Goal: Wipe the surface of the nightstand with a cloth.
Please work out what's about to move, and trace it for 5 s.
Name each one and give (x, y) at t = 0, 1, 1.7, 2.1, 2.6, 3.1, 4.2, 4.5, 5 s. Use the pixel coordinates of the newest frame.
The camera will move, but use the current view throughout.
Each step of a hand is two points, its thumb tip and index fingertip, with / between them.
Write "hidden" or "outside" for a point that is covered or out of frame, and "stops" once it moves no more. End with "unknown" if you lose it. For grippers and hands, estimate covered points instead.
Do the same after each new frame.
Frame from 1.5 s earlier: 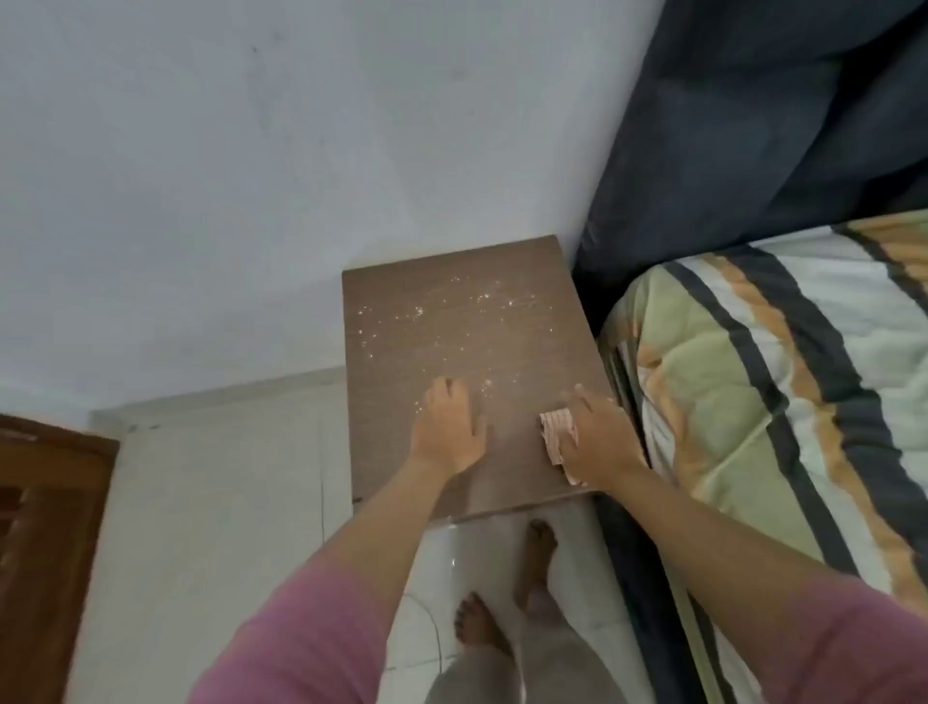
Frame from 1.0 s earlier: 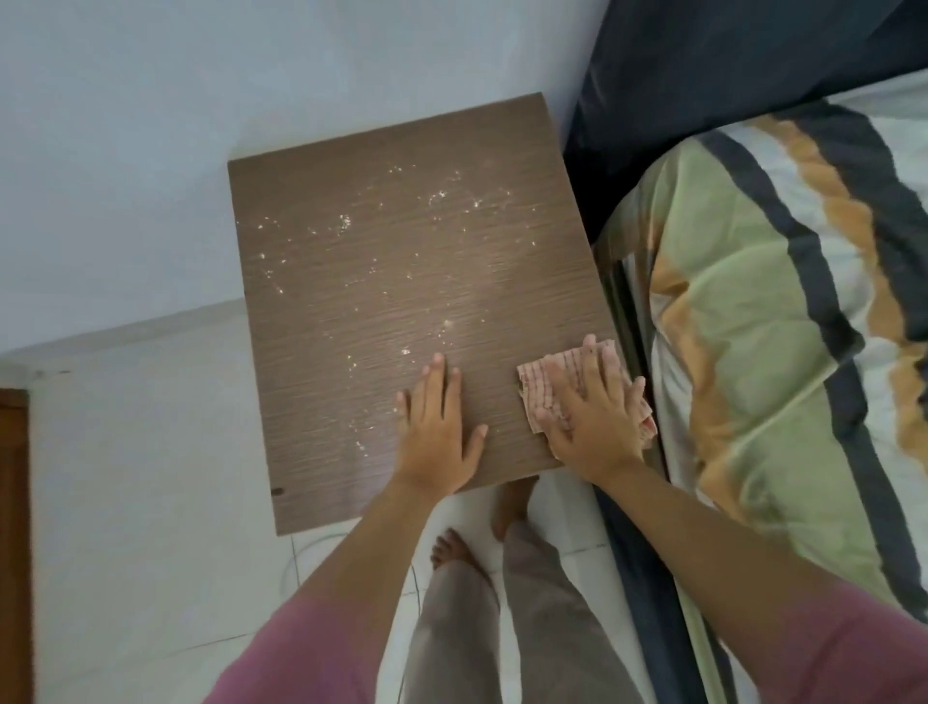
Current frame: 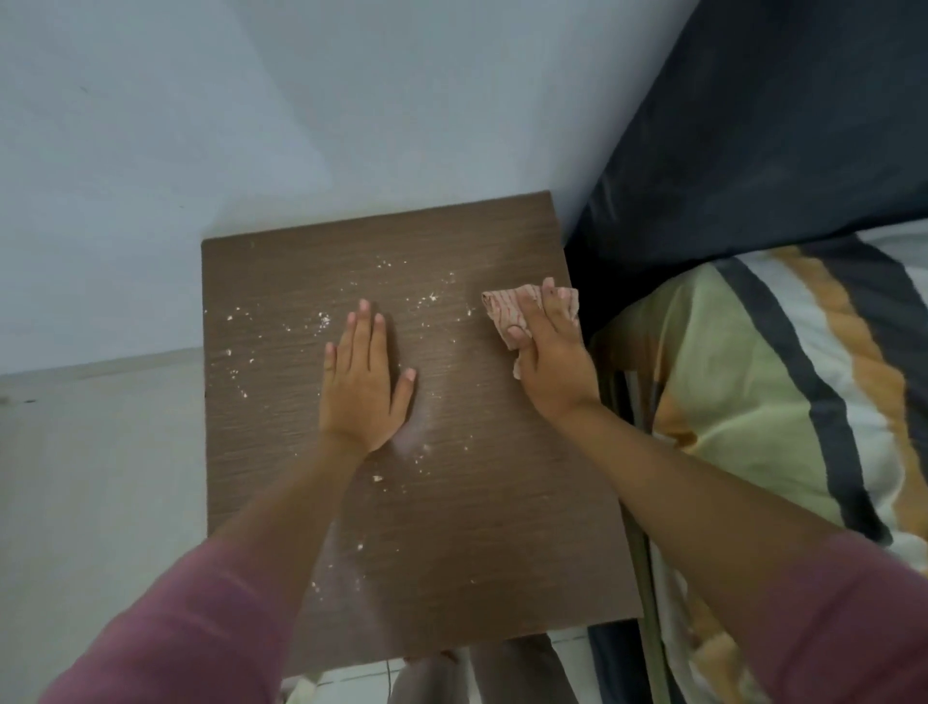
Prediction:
red and white checked cloth: (528, 316) (511, 246) (536, 383) (545, 469) (557, 542) (560, 612) (452, 305) (438, 233) (429, 241)
left hand: (410, 365)/(374, 315) (402, 335)/(374, 294) (425, 379)/(386, 327) (463, 579)/(435, 515) (465, 581)/(433, 513) (470, 575)/(437, 506) (359, 393)/(326, 333) (363, 351)/(336, 299) (364, 353)/(339, 306)
right hand: (519, 330)/(523, 290) (477, 250)/(487, 207) (499, 389)/(509, 341) (503, 472)/(517, 421) (513, 542)/(522, 491) (539, 631)/(539, 570) (445, 308)/(449, 277) (418, 230)/(421, 196) (417, 256)/(413, 227)

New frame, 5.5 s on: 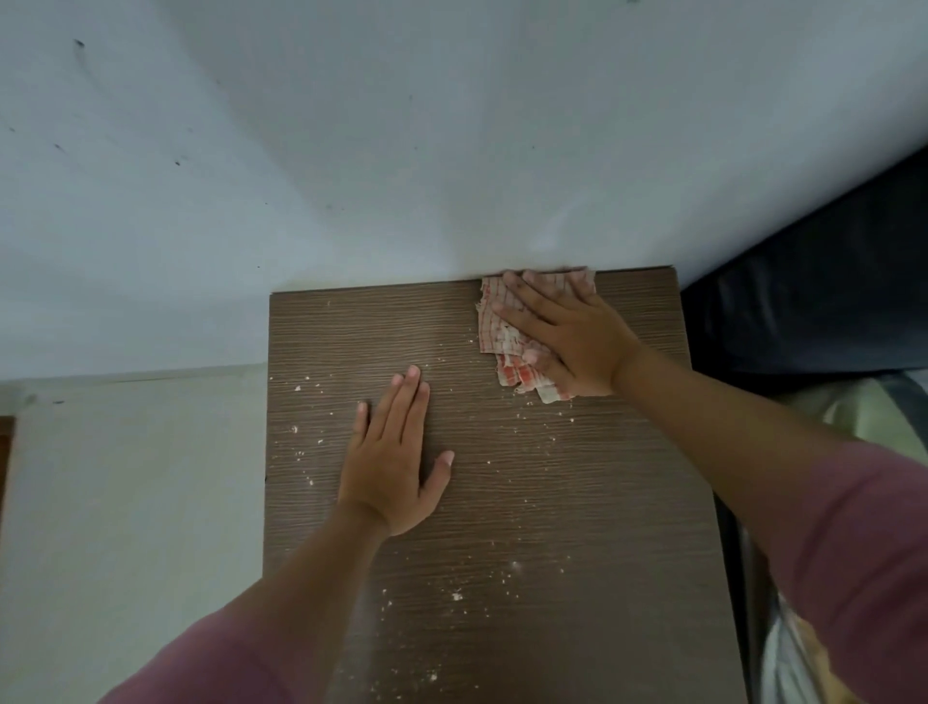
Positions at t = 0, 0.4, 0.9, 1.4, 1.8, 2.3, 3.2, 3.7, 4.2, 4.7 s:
red and white checked cloth: (534, 328) (537, 392) (545, 528) (539, 669) outside outside outside (479, 522) (466, 338) (463, 342)
left hand: (447, 446)/(420, 382) (447, 442)/(420, 376) (439, 518)/(410, 457) outside/(348, 646) outside/(339, 648) outside/(345, 651) outside/(316, 664) (370, 528)/(321, 464) (376, 521)/(332, 456) (374, 518)/(328, 455)
right hand: (528, 346)/(503, 299) (524, 412)/(499, 360) (530, 547)/(509, 489) (521, 687)/(504, 618) outside/(501, 685) outside outside (493, 503)/(461, 450) (451, 351)/(436, 321) (447, 365)/(422, 322)

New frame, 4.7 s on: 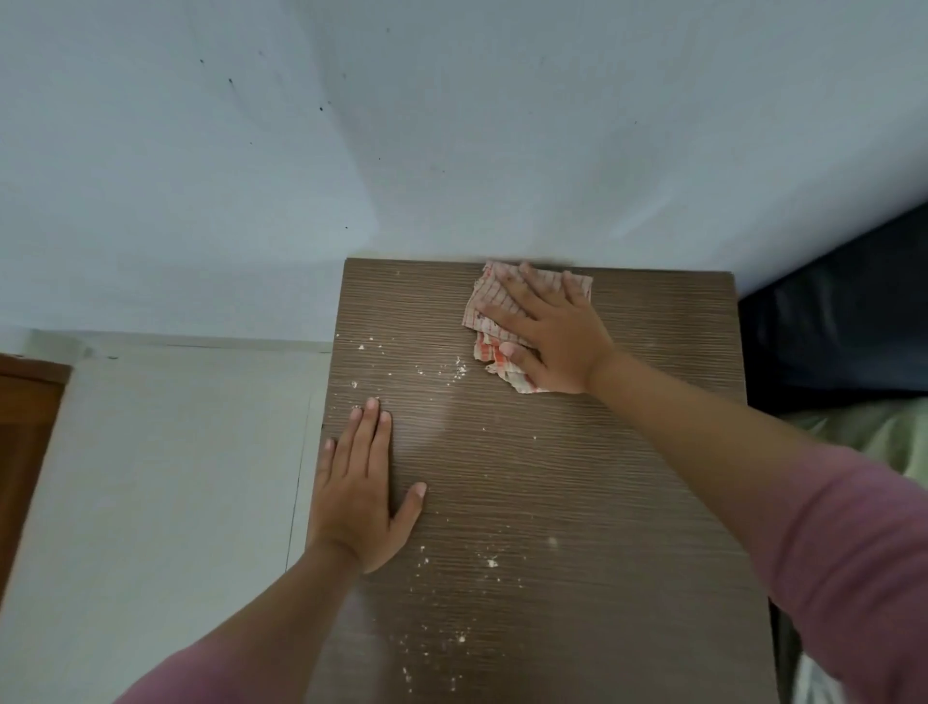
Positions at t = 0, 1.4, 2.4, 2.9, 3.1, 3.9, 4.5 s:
red and white checked cloth: (522, 322) (506, 662) outside outside outside (479, 298) (476, 305)
left hand: (419, 478)/(381, 414) (385, 674)/(359, 595) (389, 674)/(357, 602) (388, 683)/(359, 605) (392, 688)/(363, 604) (415, 453)/(384, 391) (416, 450)/(383, 388)
right hand: (505, 341)/(484, 300) (476, 701)/(466, 624) outside outside outside (484, 284)/(470, 265) (474, 312)/(455, 290)

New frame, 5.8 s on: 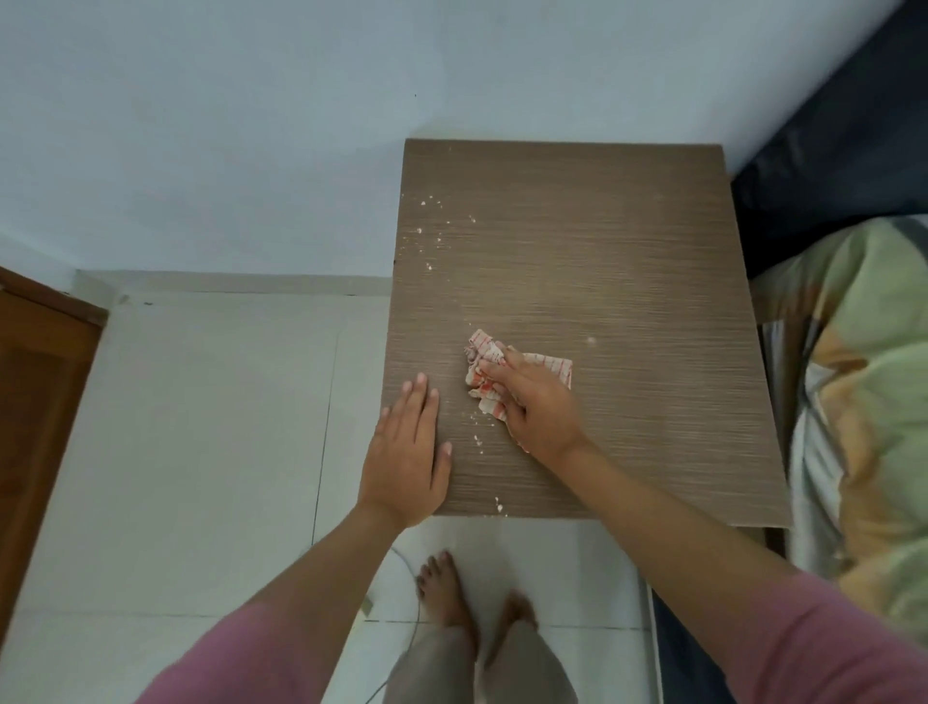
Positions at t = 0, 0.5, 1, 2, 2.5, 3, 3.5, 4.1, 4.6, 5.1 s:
red and white checked cloth: (505, 373) (507, 455) (501, 527) (475, 212) (433, 161) (433, 165) (428, 190) (432, 264) (434, 362) (434, 450)
left hand: (444, 442)/(430, 395) (436, 436)/(432, 393) (436, 438)/(433, 392) (445, 317)/(417, 273) (449, 320)/(419, 275) (447, 319)/(419, 276) (448, 314)/(413, 270) (413, 427)/(399, 383) (393, 487)/(382, 433) (382, 500)/(377, 438)
right hand: (504, 391)/(485, 366) (508, 468)/(485, 444) (512, 542)/(481, 522) (482, 206)/(466, 181) (444, 163)/(434, 151) (442, 173)/(416, 152) (431, 202)/(402, 175) (430, 276)/(402, 244) (430, 382)/(407, 345) (431, 471)/(410, 434)

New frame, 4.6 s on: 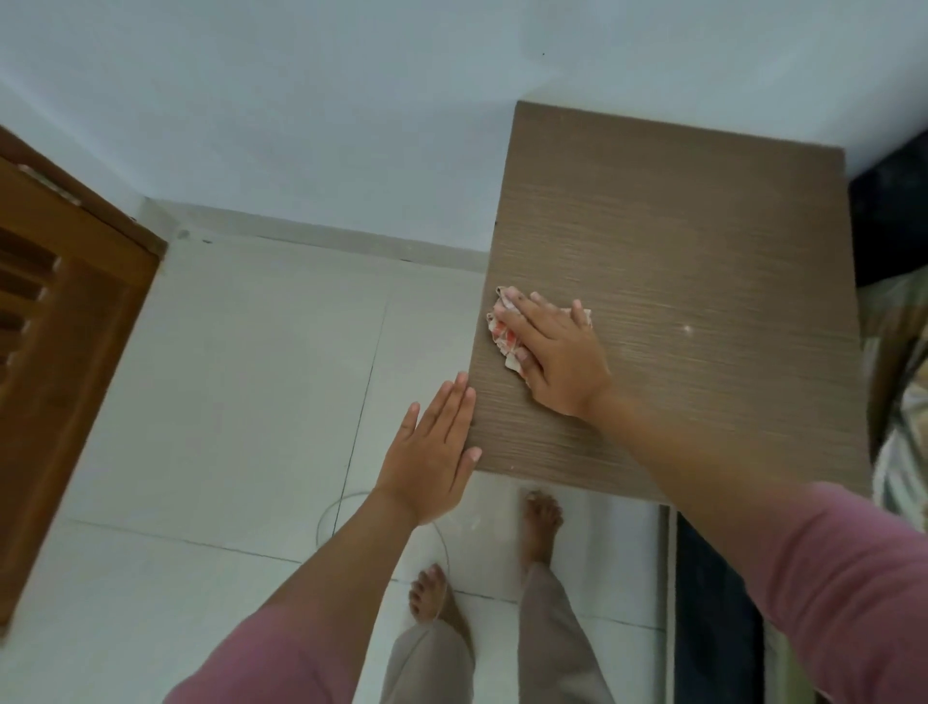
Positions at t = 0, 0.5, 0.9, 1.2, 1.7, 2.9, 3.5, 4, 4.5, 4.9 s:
red and white checked cloth: (528, 328) (520, 414) (520, 452) (517, 496) (546, 389) (597, 190) (597, 198) (591, 259) (579, 360) (549, 404)
left hand: (472, 445)/(464, 391) (464, 455)/(460, 394) (466, 455)/(460, 392) (464, 451)/(460, 393) (469, 462)/(460, 397) (542, 305)/(515, 256) (542, 305)/(515, 256) (529, 291)/(513, 249) (486, 412)/(484, 365) (455, 462)/(458, 413)
right hand: (520, 347)/(502, 307) (515, 434)/(496, 395) (523, 474)/(498, 434) (540, 510)/(494, 483) (559, 390)/(542, 352) (593, 172)/(612, 140) (577, 171)/(585, 148) (562, 244)/(552, 230) (549, 364)/(545, 320) (515, 409)/(512, 364)

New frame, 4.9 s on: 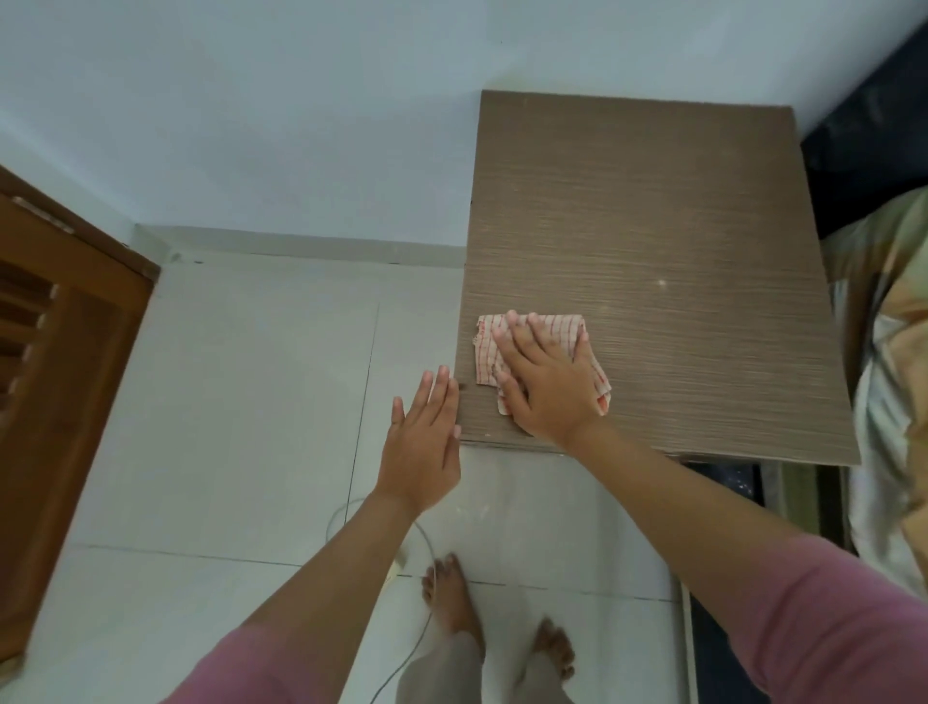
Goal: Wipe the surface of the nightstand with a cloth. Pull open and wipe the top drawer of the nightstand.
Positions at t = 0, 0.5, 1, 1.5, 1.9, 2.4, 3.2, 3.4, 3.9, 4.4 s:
red and white checked cloth: (536, 363) (523, 397) (534, 420) (540, 441) (566, 459) (577, 445) (578, 452) (578, 451) (578, 449) (535, 498)
brown wooden drawer: (631, 458) (631, 458) (631, 458) (631, 458) (631, 458) (631, 458) (628, 464) (627, 481) (626, 486) (626, 501)
left hand: (452, 427)/(451, 382) (448, 429)/(448, 390) (450, 432)/(453, 394) (456, 429)/(462, 411) (450, 427)/(458, 414) (466, 446)/(452, 423) (454, 442)/(463, 434) (451, 459)/(462, 453) (454, 465)/(459, 464) (455, 482)/(455, 478)
right hand: (504, 371)/(498, 330) (497, 412)/(476, 378) (506, 435)/(489, 407) (509, 452)/(502, 428) (544, 464)/(537, 454) (557, 451)/(553, 418) (555, 459)/(553, 422) (556, 458)/(554, 419) (553, 447)/(555, 425) (502, 495)/(501, 477)

